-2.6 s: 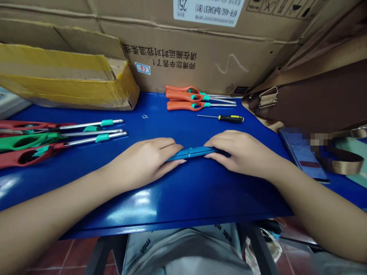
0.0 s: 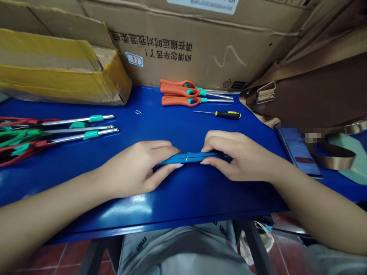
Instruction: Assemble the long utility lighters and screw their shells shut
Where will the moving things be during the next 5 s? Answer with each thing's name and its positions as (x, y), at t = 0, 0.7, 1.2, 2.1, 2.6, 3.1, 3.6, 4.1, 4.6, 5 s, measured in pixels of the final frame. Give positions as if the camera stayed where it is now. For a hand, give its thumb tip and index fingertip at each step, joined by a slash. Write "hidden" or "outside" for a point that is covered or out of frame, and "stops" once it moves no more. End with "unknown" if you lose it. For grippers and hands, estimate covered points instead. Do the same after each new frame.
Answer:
blue lighter cover shell: (188, 156) (187, 151) (190, 138) (197, 131) stops
teal plastic trigger: hidden (197, 149) (196, 150) (195, 153) (195, 152) (196, 152) (201, 141) (198, 140) stops
metal lighter nozzle tube: hidden hidden hidden hidden hidden hidden (218, 157) (243, 148) (234, 145) (234, 144)
clear lighter gas tank: hidden hidden (172, 155) (174, 157) (175, 159) (176, 158) (175, 162) (176, 161) (178, 163) (179, 164)
left hand: (179, 165)/(182, 164) (179, 160)/(183, 149) (181, 160)/(181, 142) (179, 160)/(189, 149) (180, 161)/(190, 152) (178, 161)/(189, 151) (178, 164)/(188, 153) (178, 163)/(187, 152) (179, 166)/(186, 154) (180, 167)/(186, 156)
right hand: (204, 161)/(204, 159) (200, 157)/(205, 156) (206, 146)/(208, 143) (196, 150)/(197, 149) (199, 146)/(200, 143) (206, 150)/(208, 156) (211, 141)/(211, 145) (196, 163)/(193, 162) (195, 164)/(193, 165) (195, 164)/(192, 167)

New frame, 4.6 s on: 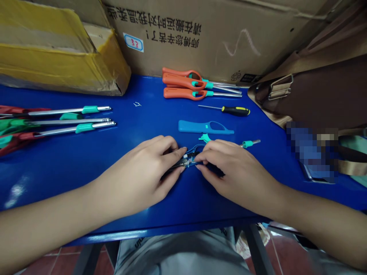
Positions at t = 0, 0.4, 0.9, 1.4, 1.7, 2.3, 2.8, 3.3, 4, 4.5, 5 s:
blue lighter body shell: (189, 157) (189, 158) (190, 158) (191, 159) (191, 158) (196, 156) (194, 156) (195, 154) (196, 157) (192, 157) (192, 159)
teal plastic trigger: (205, 138) (205, 138) (205, 138) (205, 138) (205, 138) (205, 138) (205, 138) (205, 138) (206, 138) (202, 154) (197, 156)
metal lighter nozzle tube: (244, 145) (244, 144) (237, 143) hidden hidden hidden hidden hidden (219, 155) hidden hidden
left hand: (182, 166)/(190, 153) (183, 167)/(190, 155) (184, 169)/(188, 158) (182, 170)/(189, 158) (182, 170)/(190, 157) (179, 170)/(196, 152) (176, 171)/(191, 153) (172, 171)/(196, 158) (173, 173)/(196, 164) stops
right hand: (200, 164)/(196, 165) (199, 165)/(196, 167) (201, 167)/(197, 165) (213, 161)/(213, 167) (214, 160)/(211, 165) (208, 160)/(207, 163) (211, 156)/(204, 163) (211, 156)/(202, 162) (214, 143)/(214, 135) (215, 153)/(214, 157) (212, 156)/(211, 164)

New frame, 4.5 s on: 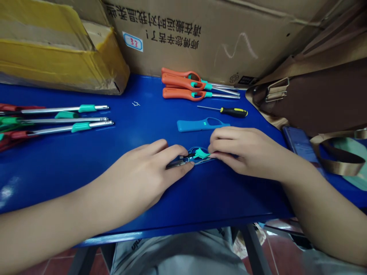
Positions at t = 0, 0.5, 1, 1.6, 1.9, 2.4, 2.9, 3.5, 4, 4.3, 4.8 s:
blue lighter body shell: (191, 157) (191, 159) (190, 160) (190, 159) (189, 160) (188, 160) (194, 156) (194, 157) (193, 151) (194, 151) (195, 149)
teal plastic trigger: (201, 154) (196, 157) (195, 158) (195, 157) (195, 159) (194, 158) (195, 158) (196, 160) (193, 153) (194, 152) (193, 149)
left hand: (170, 173)/(194, 163) (171, 174)/(194, 165) (171, 176)/(193, 167) (173, 174)/(194, 166) (172, 176)/(194, 167) (169, 173)/(193, 166) (174, 174)/(196, 166) (168, 175)/(187, 169) (169, 165)/(190, 157) (171, 167)/(189, 159) (172, 160)/(188, 154)
right hand: (213, 153)/(213, 157) (211, 156)/(209, 165) (208, 159)/(210, 166) (212, 157)/(209, 166) (213, 157)/(209, 168) (212, 159)/(207, 167) (201, 159)/(202, 164) (204, 158)/(202, 164) (203, 154)/(201, 157) (205, 152)/(204, 154) (213, 132)/(214, 131)

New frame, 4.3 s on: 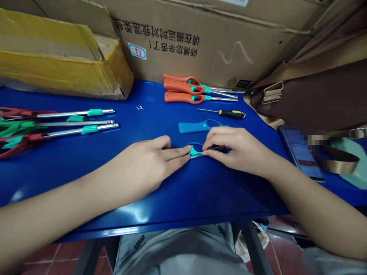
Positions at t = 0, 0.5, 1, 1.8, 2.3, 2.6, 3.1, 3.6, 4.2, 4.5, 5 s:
blue lighter body shell: (194, 150) (195, 148) (191, 152) (186, 154) (187, 154) stops
blue lighter cover shell: (201, 127) (200, 129) (188, 140) (186, 147) (186, 148) (186, 148) (189, 148) (189, 149) stops
metal lighter nozzle tube: hidden (220, 149) (258, 145) (255, 146) (255, 146) (255, 146) hidden hidden hidden hidden hidden
left hand: (173, 166)/(190, 158) (174, 159)/(189, 154) (178, 150)/(184, 131) (180, 157)/(184, 144) (178, 156)/(184, 146) (177, 156)/(185, 146) (174, 159)/(179, 146) (178, 158)/(182, 150) (178, 159)/(183, 152) (180, 159)/(185, 152) (180, 160)/(186, 154)
right hand: (205, 152)/(203, 154) (212, 133)/(213, 132) (203, 145)/(206, 146) (198, 155)/(194, 145) (198, 154)/(197, 144) (198, 154)/(197, 143) (202, 155)/(194, 144) (203, 155)/(197, 152) (200, 159)/(197, 155) stops

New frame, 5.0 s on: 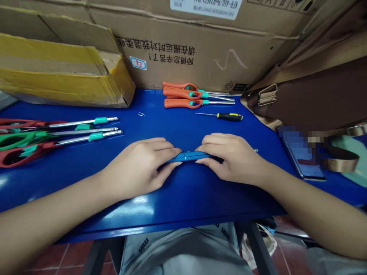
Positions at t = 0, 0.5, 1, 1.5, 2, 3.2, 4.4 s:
blue lighter body shell: (188, 158) (187, 158) (186, 155) (187, 159) (185, 159) (182, 154) (184, 151)
blue lighter cover shell: (188, 154) (187, 153) (199, 141) (199, 138) stops
teal plastic trigger: hidden (195, 150) (193, 153) (192, 157) (191, 156) (192, 157) (196, 157)
metal lighter nozzle tube: hidden hidden (220, 154) (213, 157) (213, 158) (217, 157) (204, 169)
clear lighter gas tank: hidden hidden (170, 157) (174, 164) (170, 165) (168, 161) (169, 143)
left hand: (180, 162)/(185, 157) (182, 160)/(187, 144) (180, 163)/(181, 130) (176, 166)/(183, 157) (176, 165)/(184, 161) (174, 163)/(176, 157) (170, 151)/(176, 145)
right hand: (198, 159)/(196, 158) (200, 158)/(202, 156) (214, 137)/(212, 140) (211, 166)/(209, 160) (214, 159)/(217, 161) (209, 163)/(215, 161) (206, 169)/(209, 176)

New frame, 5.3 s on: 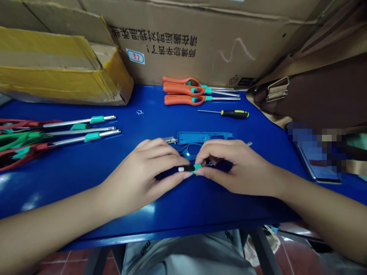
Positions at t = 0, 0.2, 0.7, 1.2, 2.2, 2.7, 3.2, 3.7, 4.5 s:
teal plastic trigger: (197, 167) (204, 156) (210, 147) (216, 139) stops
metal lighter nozzle tube: (247, 145) (228, 155) (245, 144) (244, 150) hidden hidden hidden (210, 165) (217, 154)
black piezo igniter: (186, 168) (180, 163) (185, 161) (186, 169) (181, 163) (176, 173) (173, 173) (169, 158) (175, 152)
left hand: (188, 176)/(190, 167) (184, 168)/(185, 170) (184, 164)/(186, 169) (188, 173)/(186, 179) (184, 169)/(178, 181) (192, 180)/(190, 181) (187, 175)/(188, 181) (186, 167)/(182, 172) (176, 165)/(185, 148)
right hand: (198, 170)/(199, 169) (207, 156)/(208, 157) (198, 171)/(193, 172) (196, 175)/(197, 180) (198, 178)/(200, 182) (196, 178)/(196, 185) (197, 178)/(197, 184) (207, 170)/(205, 170) (215, 156)/(213, 158)

